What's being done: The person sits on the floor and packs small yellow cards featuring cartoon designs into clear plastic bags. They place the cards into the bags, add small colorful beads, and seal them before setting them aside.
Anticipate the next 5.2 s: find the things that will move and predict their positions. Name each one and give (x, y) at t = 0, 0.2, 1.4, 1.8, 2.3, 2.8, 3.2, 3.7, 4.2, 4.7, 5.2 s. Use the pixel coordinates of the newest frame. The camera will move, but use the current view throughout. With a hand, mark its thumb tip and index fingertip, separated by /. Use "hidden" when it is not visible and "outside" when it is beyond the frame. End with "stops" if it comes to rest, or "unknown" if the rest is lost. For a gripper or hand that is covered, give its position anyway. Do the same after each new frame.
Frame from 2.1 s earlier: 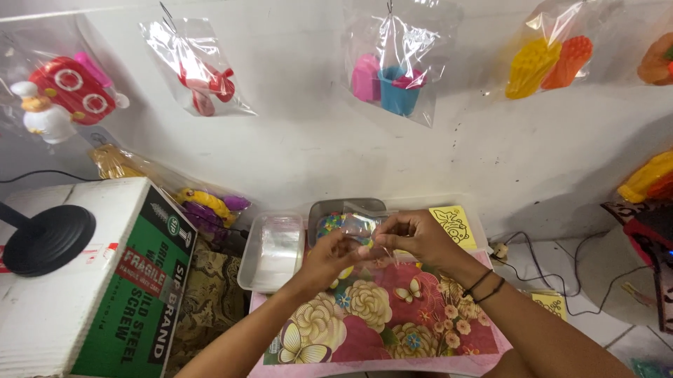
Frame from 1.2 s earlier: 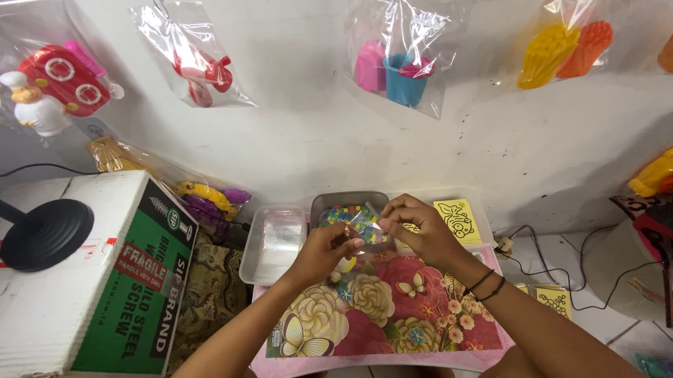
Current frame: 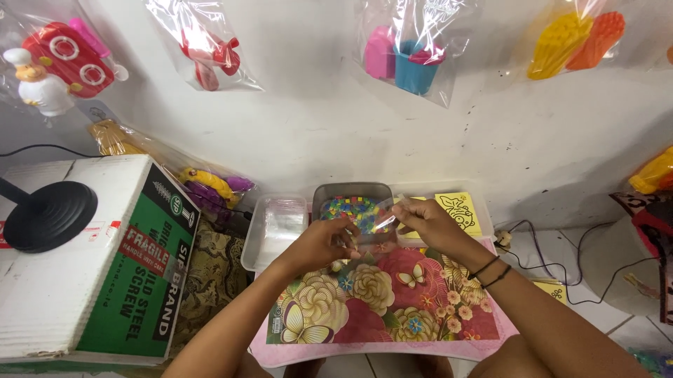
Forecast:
yellow fish card: (416, 201) (416, 201) (416, 201) (412, 213) (414, 214) (408, 196) (428, 195) (439, 207) (405, 228) (380, 232) (370, 235)
left hand: (355, 256)/(357, 238) (363, 255)/(362, 235) (352, 241)/(344, 238) (351, 242)/(343, 239) (349, 242)/(342, 238) (345, 242)/(340, 237) (347, 242)/(340, 235) (353, 242)/(347, 237) (356, 249)/(354, 242) (356, 250)/(354, 242) (350, 247)/(348, 240)
right hand: (399, 210)/(392, 225) (392, 205)/(381, 224) (403, 234)/(410, 226) (416, 224)/(423, 201) (427, 218)/(429, 199) (433, 187)/(428, 177) (449, 177)/(433, 169) (434, 187)/(418, 181) (414, 199)/(396, 187) (400, 218)/(394, 181) (402, 216)/(396, 176)

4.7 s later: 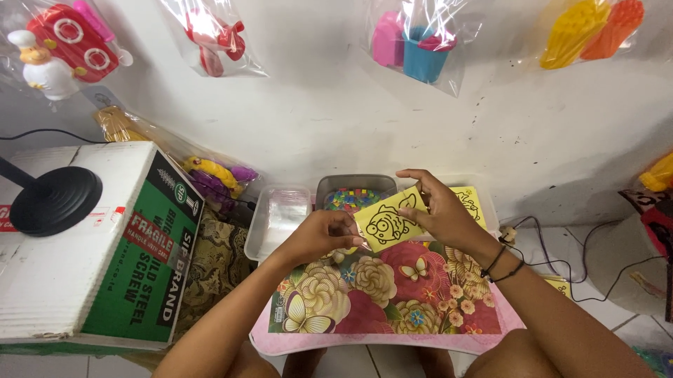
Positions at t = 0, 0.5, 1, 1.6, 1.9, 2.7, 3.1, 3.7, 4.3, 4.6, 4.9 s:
clear plastic bag: (381, 225) (380, 223) (379, 223) (376, 223) (375, 226) (371, 232) (371, 232) (367, 235) (339, 215) stops
yellow fish card: (390, 219) (384, 222) (381, 223) (374, 225) (372, 229) (372, 236) (372, 236) (368, 240) (329, 220) stops
left hand: (359, 243)/(357, 235) (352, 240)/(351, 233) (349, 239)/(348, 233) (350, 239)/(352, 231) (352, 242)/(352, 234) (354, 255)/(356, 241) (351, 252)/(356, 236) (348, 248)/(352, 235) (322, 232)/(320, 214) (316, 231)/(317, 215) (315, 232)/(317, 217)
right hand: (404, 213)/(399, 175) (407, 210)/(402, 170) (405, 216)/(406, 171) (403, 220)/(405, 169) (403, 221)/(402, 170) (399, 219)/(392, 179) (397, 216)/(390, 180) (398, 221)/(384, 190) (400, 203)/(391, 192) (368, 232)/(379, 228) (365, 232)/(375, 236)

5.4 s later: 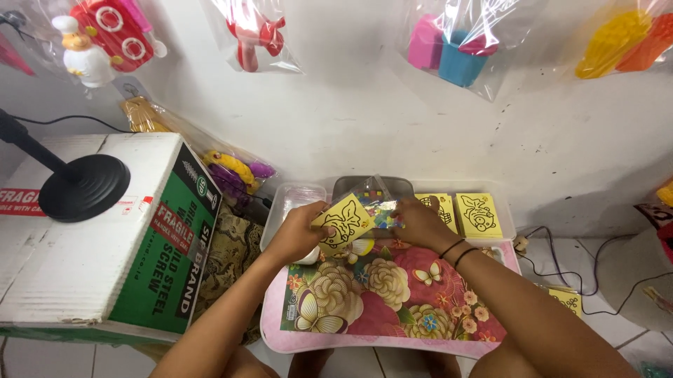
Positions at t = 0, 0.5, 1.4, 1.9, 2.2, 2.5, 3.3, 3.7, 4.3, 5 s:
clear plastic bag: (353, 217) (372, 227) (384, 244) (390, 253) (391, 256) (394, 252) (391, 254) (391, 253) (377, 235) (352, 199)
yellow fish card: (343, 224) (358, 235) (381, 252) (383, 261) (383, 265) (388, 258) (387, 260) (389, 261) (370, 241) (348, 206)
small bunch of colorful beads: hidden (406, 202) (385, 238) (374, 244) (376, 246) (370, 239) (365, 236) (361, 241) (348, 225) (323, 201)
left hand: (332, 232)/(335, 216) (343, 246)/(347, 228) (369, 252)/(373, 243) (371, 255)/(377, 246) (373, 259)/(374, 244) (371, 250)/(376, 242) (369, 247)/(375, 244) (376, 257)/(375, 241) (352, 237)/(355, 228) (333, 209)/(334, 200)
right hand: (393, 230)/(397, 221) (421, 203)/(414, 191) (403, 231)/(404, 203) (393, 242)/(395, 238) (391, 246)/(393, 246) (391, 239)/(400, 239) (385, 237)/(388, 235) (388, 238)/(389, 237) (412, 215)/(407, 219) (396, 213)/(392, 220)

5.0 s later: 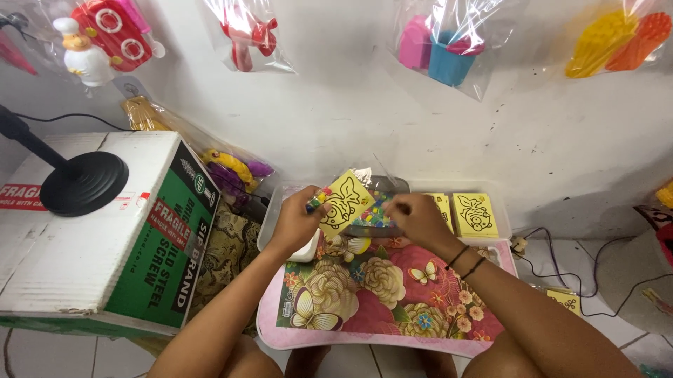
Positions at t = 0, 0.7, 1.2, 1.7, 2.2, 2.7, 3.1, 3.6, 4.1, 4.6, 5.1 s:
clear plastic bag: (347, 197) (346, 199) (347, 203) (348, 207) (347, 207) (340, 195) (344, 196) (359, 214) (369, 235) (367, 232) (361, 220)
yellow fish card: (343, 204) (341, 205) (343, 208) (344, 211) (342, 212) (338, 200) (340, 202) (353, 219) (365, 240) (363, 238) (359, 225)
small bunch of colorful beads: (319, 198) (316, 200) (318, 205) (319, 207) (318, 206) (312, 197) (314, 198) (327, 211) (342, 224) (341, 223) (333, 215)
left hand: (328, 206)/(329, 198) (325, 208)/(328, 199) (328, 213)/(330, 205) (329, 215)/(331, 208) (328, 216)/(330, 209) (325, 205)/(326, 197) (326, 206)/(328, 198) (338, 221)/(339, 213) (347, 236)/(350, 229) (347, 234)/(349, 228) (343, 225)/(345, 217)
right hand: (390, 211)/(386, 218) (334, 268)/(325, 246) (332, 266)/(334, 252) (329, 272)/(336, 259) (333, 254)/(342, 250) (345, 234)/(348, 228) (390, 189)/(391, 179) (426, 176)/(428, 169) (412, 211)/(410, 205) (393, 239)/(387, 234) (411, 189)/(382, 213)

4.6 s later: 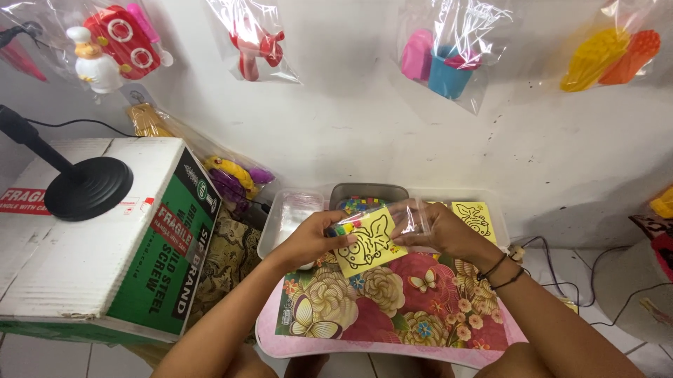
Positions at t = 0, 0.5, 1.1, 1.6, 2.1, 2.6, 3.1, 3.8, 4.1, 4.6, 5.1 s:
clear plastic bag: (372, 236) (366, 224) (364, 219) (365, 218) (380, 230) (383, 241) (375, 235) (372, 223) (371, 225) (376, 241) (377, 246)
yellow fish card: (368, 242) (364, 229) (361, 224) (361, 222) (383, 235) (388, 252) (377, 243) (376, 227) (376, 226) (380, 241) (380, 246)
small bunch of colorful beads: (346, 227) (339, 220) (337, 217) (337, 216) (361, 236) (370, 266) (359, 259) (350, 227) (350, 227) (362, 257) (361, 264)
left hand: (352, 238)/(354, 232) (348, 229)/(349, 221) (347, 225)/(349, 219) (350, 225)/(349, 220) (357, 248)/(362, 241) (360, 226)/(360, 209) (344, 211)/(333, 194) (347, 215)/(352, 206) (344, 213)/(350, 211) (345, 207)/(352, 208) (360, 232)/(363, 205)
right hand: (398, 243)/(392, 238) (416, 193)/(386, 217) (400, 217)/(390, 211) (393, 227)/(383, 218) (405, 208)/(395, 206) (396, 221)/(395, 189) (395, 222)/(396, 174) (394, 215)/(386, 203) (394, 214)/(388, 206) (396, 213)/(393, 215) (394, 214)/(389, 218)

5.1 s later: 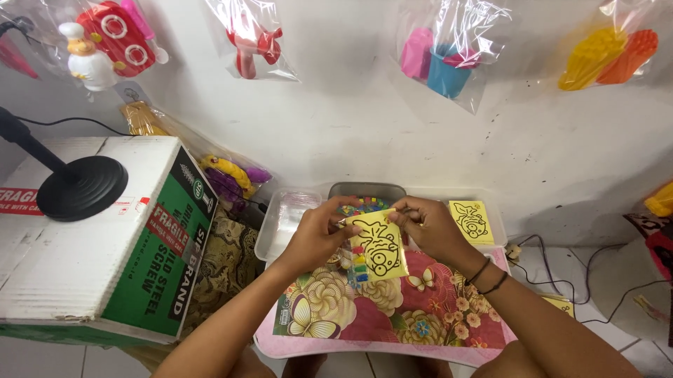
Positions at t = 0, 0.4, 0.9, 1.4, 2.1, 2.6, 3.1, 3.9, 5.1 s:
clear plastic bag: (375, 246) (375, 240) (371, 243) (371, 244) (374, 246) (374, 242) (373, 241) (373, 244) (577, 306)
yellow fish card: (379, 246) (378, 240) (374, 243) (375, 244) (378, 246) (377, 242) (377, 241) (377, 244) (580, 308)
left hand: (359, 231)/(362, 204) (352, 221)/(355, 205) (351, 221)/(355, 206) (351, 223)/(357, 207) (354, 225)/(360, 209) (353, 222)/(358, 205) (353, 221)/(357, 205) (353, 223)/(357, 206) (344, 282)/(359, 270)
right hand: (393, 213)/(388, 217) (394, 224)/(393, 227) (401, 240)/(391, 231) (399, 243)/(392, 232) (403, 237)/(397, 234) (398, 235)/(396, 184) (401, 235)/(390, 191) (394, 233)/(392, 180) (605, 314)/(611, 315)

